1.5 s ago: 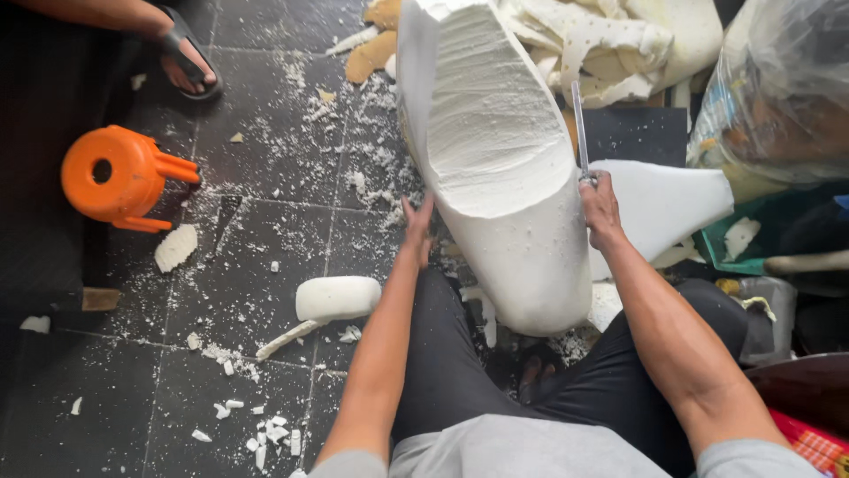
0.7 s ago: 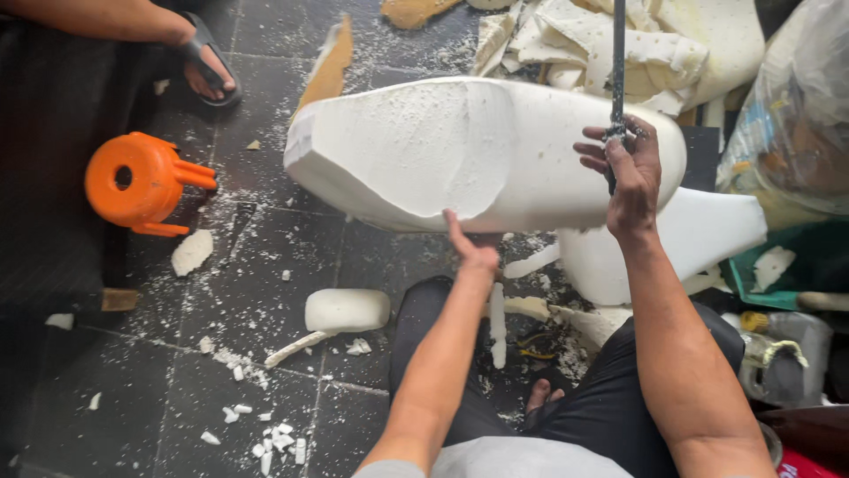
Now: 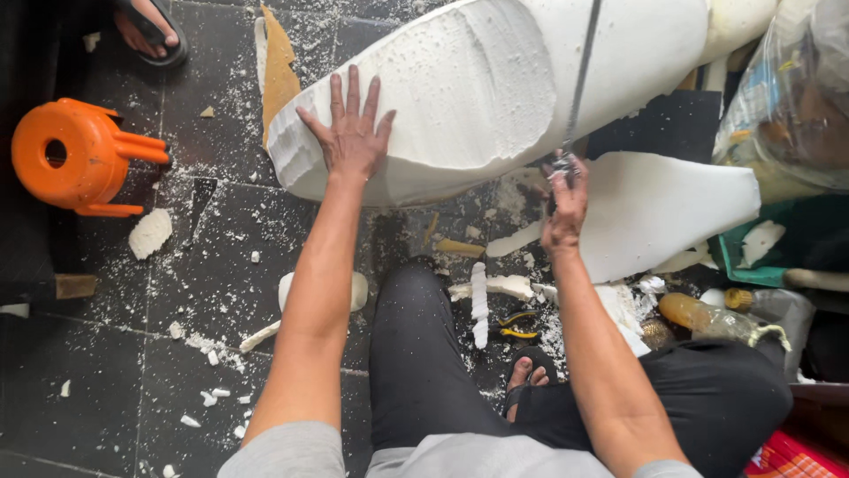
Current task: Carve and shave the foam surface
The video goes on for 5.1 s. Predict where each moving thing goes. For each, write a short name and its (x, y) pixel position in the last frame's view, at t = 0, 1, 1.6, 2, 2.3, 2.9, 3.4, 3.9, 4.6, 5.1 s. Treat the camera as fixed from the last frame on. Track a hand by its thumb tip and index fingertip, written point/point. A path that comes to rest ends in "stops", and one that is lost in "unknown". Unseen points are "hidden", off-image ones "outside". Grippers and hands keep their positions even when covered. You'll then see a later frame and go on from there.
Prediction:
large white foam seat block: (491, 86) (472, 102) (451, 112) (446, 110) (446, 111) (448, 113) (452, 102) (471, 69) (483, 82) (434, 137)
long thin carving knife: (580, 86) (502, 136) (496, 121) (493, 137) (494, 129) (490, 125) (483, 154) (526, 106) (607, 116) (588, 71)
left hand: (385, 111)/(372, 75) (394, 96)/(375, 61) (394, 97)/(375, 64) (394, 97)/(376, 63) (395, 94)/(378, 63) (394, 95)/(379, 65) (394, 93)/(378, 60) (431, 142)/(416, 103) (444, 183)/(476, 171) (349, 181)/(365, 189)
right hand: (554, 173)/(562, 153) (519, 204)/(523, 180) (508, 183)/(508, 168) (508, 213)/(505, 203) (508, 199)/(505, 189) (496, 194)/(495, 187) (494, 224)/(496, 208) (533, 211)/(542, 179) (571, 226)/(592, 192) (558, 224)/(577, 191)

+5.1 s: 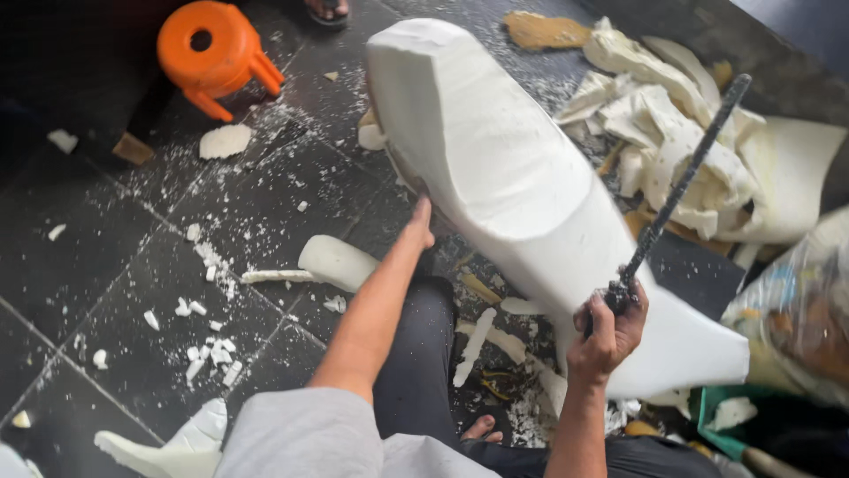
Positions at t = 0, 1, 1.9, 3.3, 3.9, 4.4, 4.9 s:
large white foam seat block: (511, 186) (516, 211) (521, 205) (514, 209) (516, 209) (514, 211) (509, 203)
long thin carving knife: (679, 190) (518, 76) (508, 60) (510, 90) (512, 121) (511, 125) (497, 144)
left hand: (426, 184)/(430, 199) (472, 232)/(450, 214) (462, 237)/(451, 220) stops
right hand: (598, 297)/(626, 277) (533, 117)/(539, 97) (529, 106)/(526, 81) (518, 131)/(520, 110) (515, 169)/(520, 147) (509, 152)/(512, 131) (498, 185)/(506, 164)

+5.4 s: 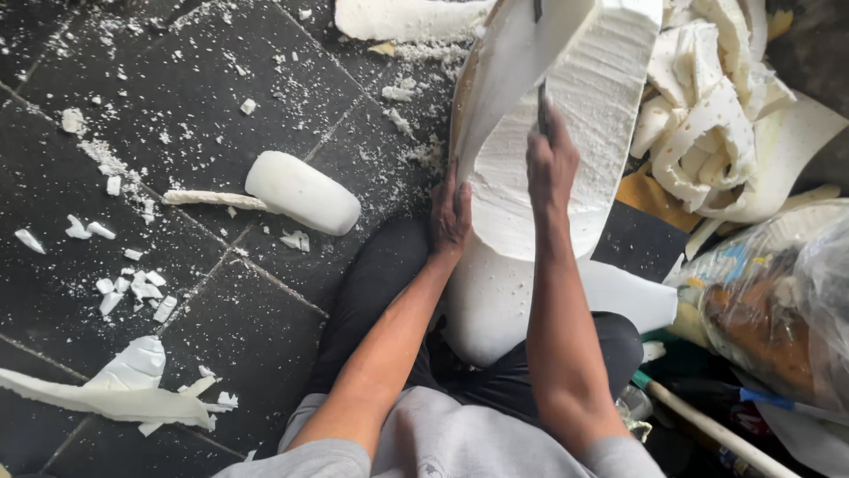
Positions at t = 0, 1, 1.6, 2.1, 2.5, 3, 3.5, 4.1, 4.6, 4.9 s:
large white foam seat block: (531, 166) (547, 167) (543, 171) (543, 176) (547, 174) (537, 175) (538, 174) (537, 176) (538, 188) (538, 188)
long thin carving knife: (541, 90) (514, 115) (498, 143) (491, 140) (491, 142) (477, 170) (474, 165) (472, 201) (500, 264) (560, 253)
tapered white foam slice: hidden hidden hidden hidden hidden hidden hidden hidden (498, 84) (487, 67)
left hand: (465, 186)/(458, 160) (464, 183)/(463, 170) (464, 180)/(463, 170) (460, 180)/(460, 163) (461, 173)/(460, 160) (459, 177)/(454, 160) (453, 170)/(455, 165) (433, 167)/(439, 161) (411, 165)/(403, 149) (465, 141)/(449, 91)
right hand: (534, 141)/(542, 106) (502, 178)/(515, 146) (489, 199)/(503, 165) (486, 190)/(498, 158) (485, 184)/(496, 156) (478, 229)/(489, 197) (475, 232)/(485, 199) (475, 273)/(482, 237) (521, 345)/(522, 308) (554, 349)/(567, 311)

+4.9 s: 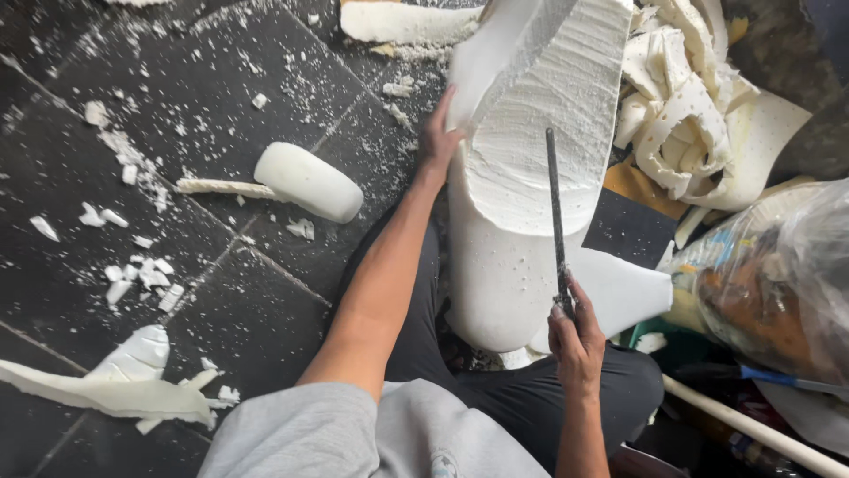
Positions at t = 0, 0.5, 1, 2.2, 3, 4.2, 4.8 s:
long thin carving knife: (556, 219) (560, 136) (535, 72) (520, 94) (503, 105) (483, 165) (479, 149)
tapered white foam slice: (480, 64) (395, 111) stops
left hand: (462, 134)/(447, 87) (442, 159)/(414, 139) (449, 170)/(449, 170) (451, 170)/(454, 170) (449, 174)/(452, 173) (448, 171)/(454, 169) (449, 163)/(452, 162)
right hand: (556, 310)/(566, 275) (545, 211)/(557, 183) (519, 146)/(530, 121) (505, 157)/(518, 134) (493, 162)/(504, 138) (483, 229)/(492, 205) (480, 201)/(490, 174)

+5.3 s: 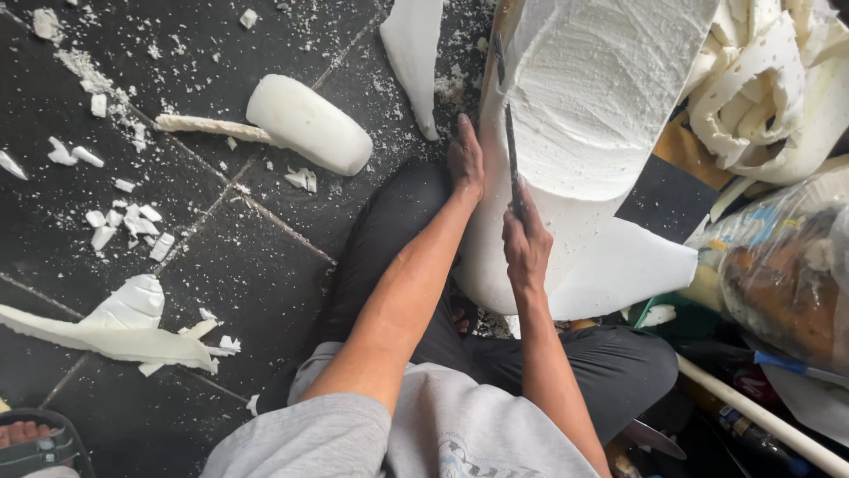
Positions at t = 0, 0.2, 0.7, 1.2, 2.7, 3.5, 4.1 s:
large white foam seat block: (570, 135) (576, 140) (575, 140) (571, 145) (574, 118) (566, 103) (568, 103)
long thin carving knife: (509, 130) (508, 111) (508, 161) (496, 124) (745, 16) outside outside
left hand: (463, 115)/(473, 132) (462, 117)/(474, 132) (456, 117)/(471, 133) (453, 114)/(465, 120) (578, 140)/(599, 99) (565, 148)/(581, 105) (561, 141)/(583, 101)
right hand: (509, 207)/(519, 175) (509, 184)/(518, 152) (511, 235)/(519, 204) (506, 221)/(511, 189) (695, 82)/(704, 49) outside (721, 1)/outside

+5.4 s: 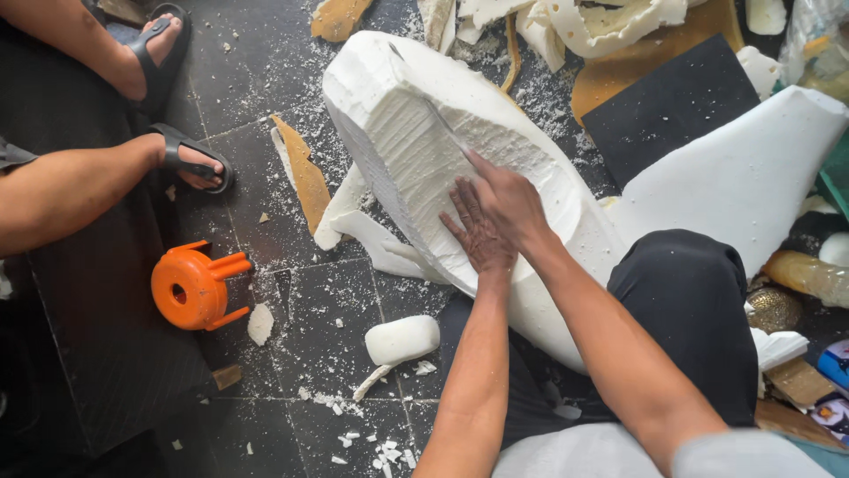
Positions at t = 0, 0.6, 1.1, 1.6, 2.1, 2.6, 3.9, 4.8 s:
large white foam seat block: (475, 193) (491, 200) stops
long thin carving knife: (438, 117) (444, 104) (477, 136) (493, 139) (489, 119) (527, 166) (545, 162) (581, 215)
right hand: (473, 174)/(458, 147) (476, 156)/(462, 130) (505, 184)/(490, 159) (525, 195)/(510, 171) (519, 176)/(502, 149) (552, 221)/(539, 194) (569, 221)/(558, 192) (599, 266)/(586, 236)

